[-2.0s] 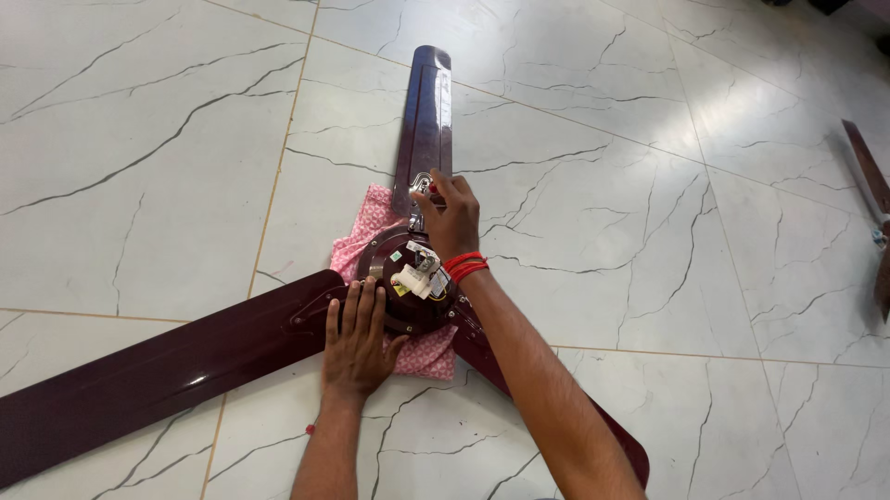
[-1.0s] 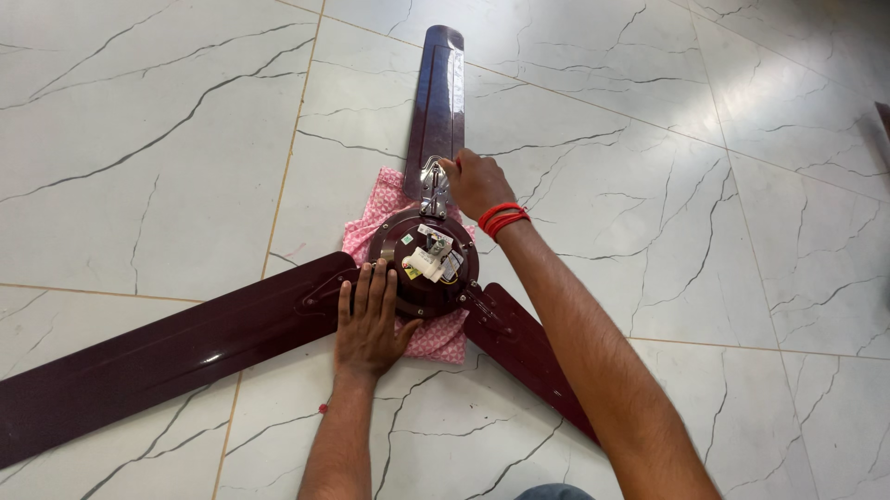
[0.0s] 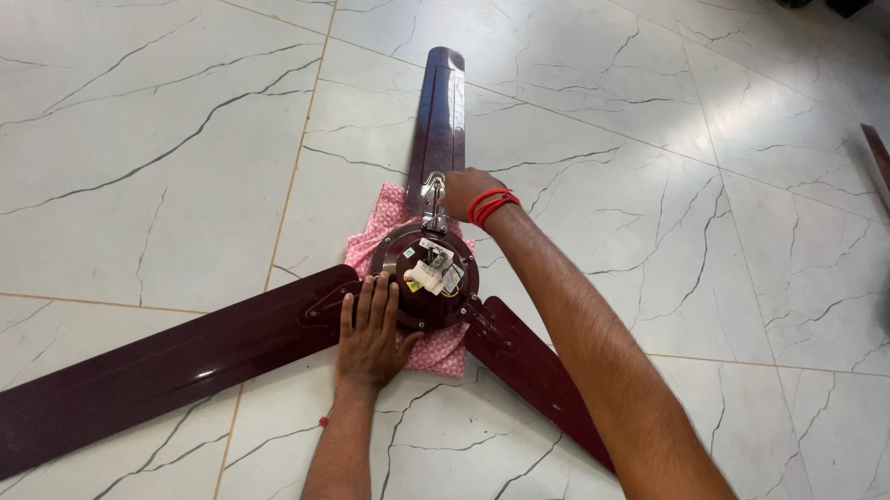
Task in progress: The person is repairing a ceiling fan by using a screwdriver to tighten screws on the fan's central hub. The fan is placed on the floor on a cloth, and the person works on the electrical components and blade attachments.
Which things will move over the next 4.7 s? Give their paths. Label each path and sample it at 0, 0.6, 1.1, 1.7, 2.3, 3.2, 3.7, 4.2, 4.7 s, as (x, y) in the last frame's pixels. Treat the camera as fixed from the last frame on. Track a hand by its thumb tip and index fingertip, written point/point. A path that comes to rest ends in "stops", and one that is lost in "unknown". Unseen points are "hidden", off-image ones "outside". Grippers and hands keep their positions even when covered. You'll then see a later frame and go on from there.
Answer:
right hand: (441, 203)/(458, 204) (446, 204)/(470, 216) (431, 204)/(447, 203) (451, 209)/(463, 214) (460, 215)/(471, 214) (452, 221)/(474, 213) (459, 214)/(460, 218) (446, 213)/(459, 199) (459, 209)/(454, 196)

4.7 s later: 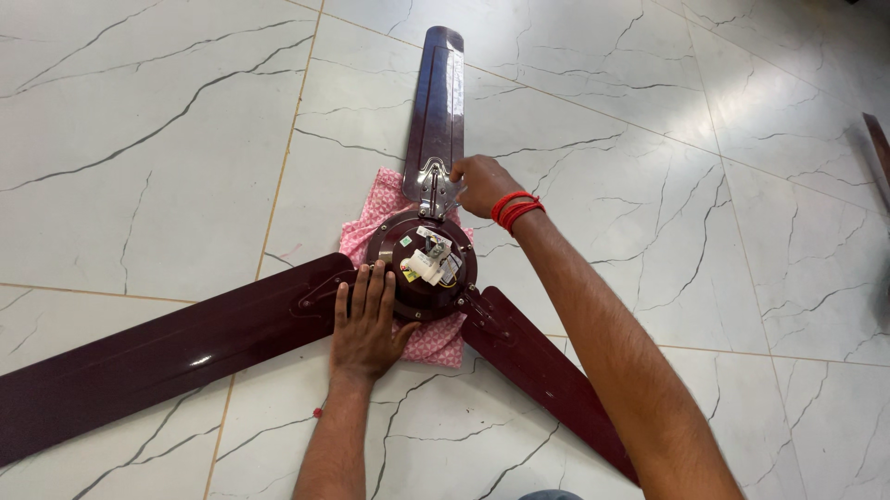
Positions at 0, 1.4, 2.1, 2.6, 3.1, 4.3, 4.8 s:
clear screwdriver with red cap: (455, 196) hidden hidden (452, 179) (472, 195) (476, 208) (517, 239)
right hand: (455, 194)/(450, 180) (444, 202)/(463, 193) (455, 196)/(462, 191) (435, 181)/(451, 171) (463, 195)/(488, 166) (451, 202)/(470, 190) (505, 237)/(520, 231)

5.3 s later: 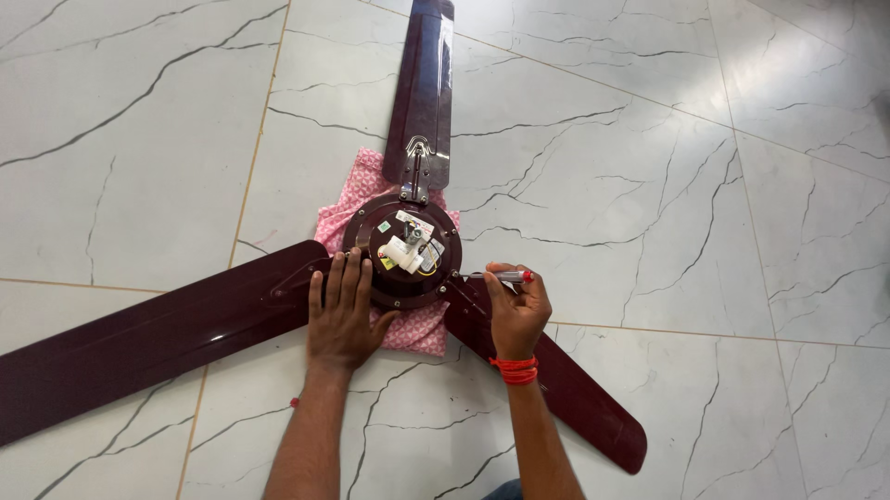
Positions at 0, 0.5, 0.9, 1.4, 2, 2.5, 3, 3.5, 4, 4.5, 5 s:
clear screwdriver with red cap: (501, 276) (497, 274) (491, 271) (484, 266) (484, 265) (484, 260) (485, 262) (497, 282) (482, 289) (480, 284) (478, 283)
left hand: (398, 312)/(365, 259) (398, 313)/(365, 261) (399, 313)/(365, 260) (401, 315)/(365, 263) (416, 338)/(385, 282) (410, 343)/(386, 290) stops
right hand: (488, 273)/(502, 267) (483, 273)/(500, 263) (476, 271)/(493, 265) (481, 270)/(513, 238) (478, 264)/(502, 238) (491, 258)/(505, 233) (487, 262)/(502, 236) (501, 284)/(523, 264) (484, 291)/(504, 275) (485, 288)/(504, 264) (473, 281)/(492, 261)

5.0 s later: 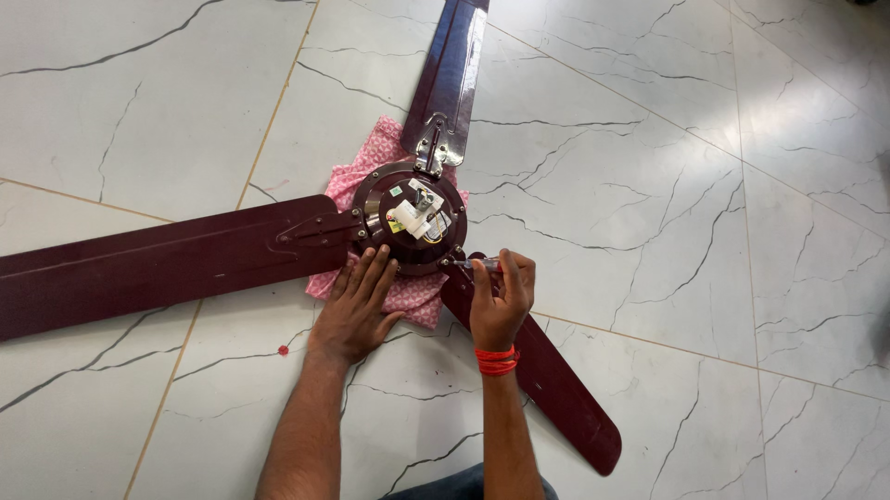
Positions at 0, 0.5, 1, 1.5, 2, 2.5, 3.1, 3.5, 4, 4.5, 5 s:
clear screwdriver with red cap: (480, 264) (479, 259) (484, 260) (480, 267) (492, 262) (494, 274) (454, 283) (461, 284) (470, 287) (496, 281) (500, 272)
maroon fan blade: (538, 367) (538, 367) (538, 367) (538, 367) (538, 367) (538, 367) (539, 364) (542, 364) (546, 370) (543, 386) (543, 386)
right hand: (475, 262)/(497, 244) (477, 264)/(497, 242) (493, 265)/(513, 243) (470, 263)/(486, 256) (499, 267)/(509, 246) (480, 269)/(492, 279) (444, 276)/(456, 287) (448, 275)/(464, 286) (456, 281)/(472, 291) (477, 275)/(491, 279) (499, 264)/(499, 269)

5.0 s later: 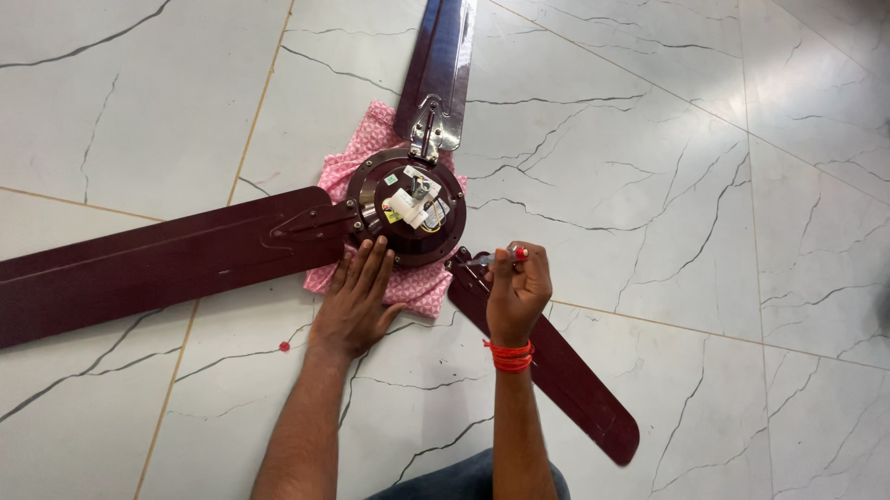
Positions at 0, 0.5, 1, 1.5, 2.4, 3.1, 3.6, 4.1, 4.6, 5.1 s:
clear screwdriver with red cap: (501, 258) (424, 253) (415, 258) (372, 225) (346, 228) (347, 236) (358, 239) (365, 240) (359, 252) (381, 247)
left hand: (406, 305)/(387, 249) (406, 306)/(386, 250) (403, 311)/(387, 257) (304, 297)/(301, 237) (298, 281)/(287, 213) (292, 306)/(282, 215) (289, 307)/(284, 219) (291, 301)/(284, 213) stops
right hand: (500, 250)/(499, 254) (427, 267)/(435, 253) (413, 266)/(417, 254) (362, 224)/(374, 213) (327, 230)/(333, 199) (349, 238)/(357, 203) (364, 245)/(360, 221) (359, 244)/(376, 222) (355, 258)/(360, 235) (387, 260)/(423, 230)

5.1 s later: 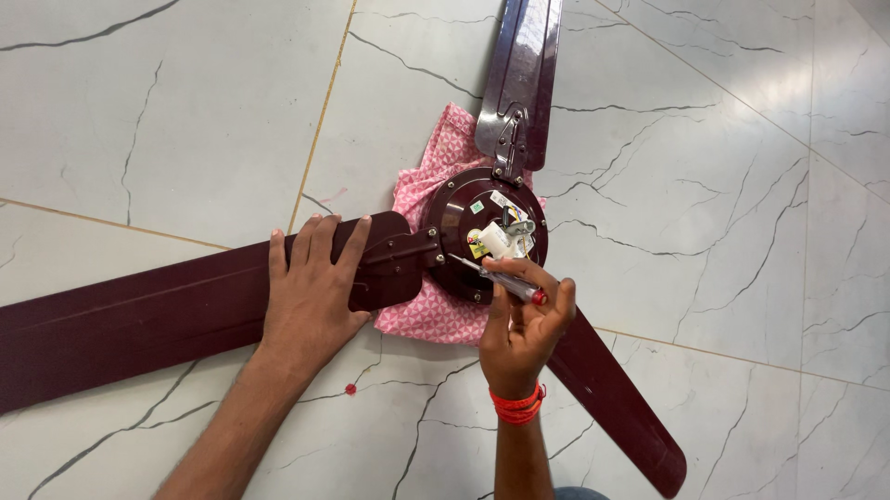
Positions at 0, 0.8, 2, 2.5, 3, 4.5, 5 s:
clear screwdriver with red cap: (502, 279) (470, 272) (461, 235) (461, 237) (464, 230) (501, 299) (508, 302)
maroon fan blade: (170, 310) (170, 310) (170, 310) (170, 310) (170, 310) (121, 317) (100, 327)
left hand: (371, 319)/(366, 216) (374, 310)/(367, 219) (365, 316)/(367, 219) (358, 315)/(360, 217) (359, 317)/(360, 216) (331, 319)/(347, 208) (364, 323)/(355, 210)
right hand: (496, 287)/(570, 274) (470, 292)/(485, 279) (446, 227)/(462, 206) (439, 231)/(466, 189) (442, 223)/(458, 195) (514, 306)/(550, 283) (521, 305)/(563, 283)

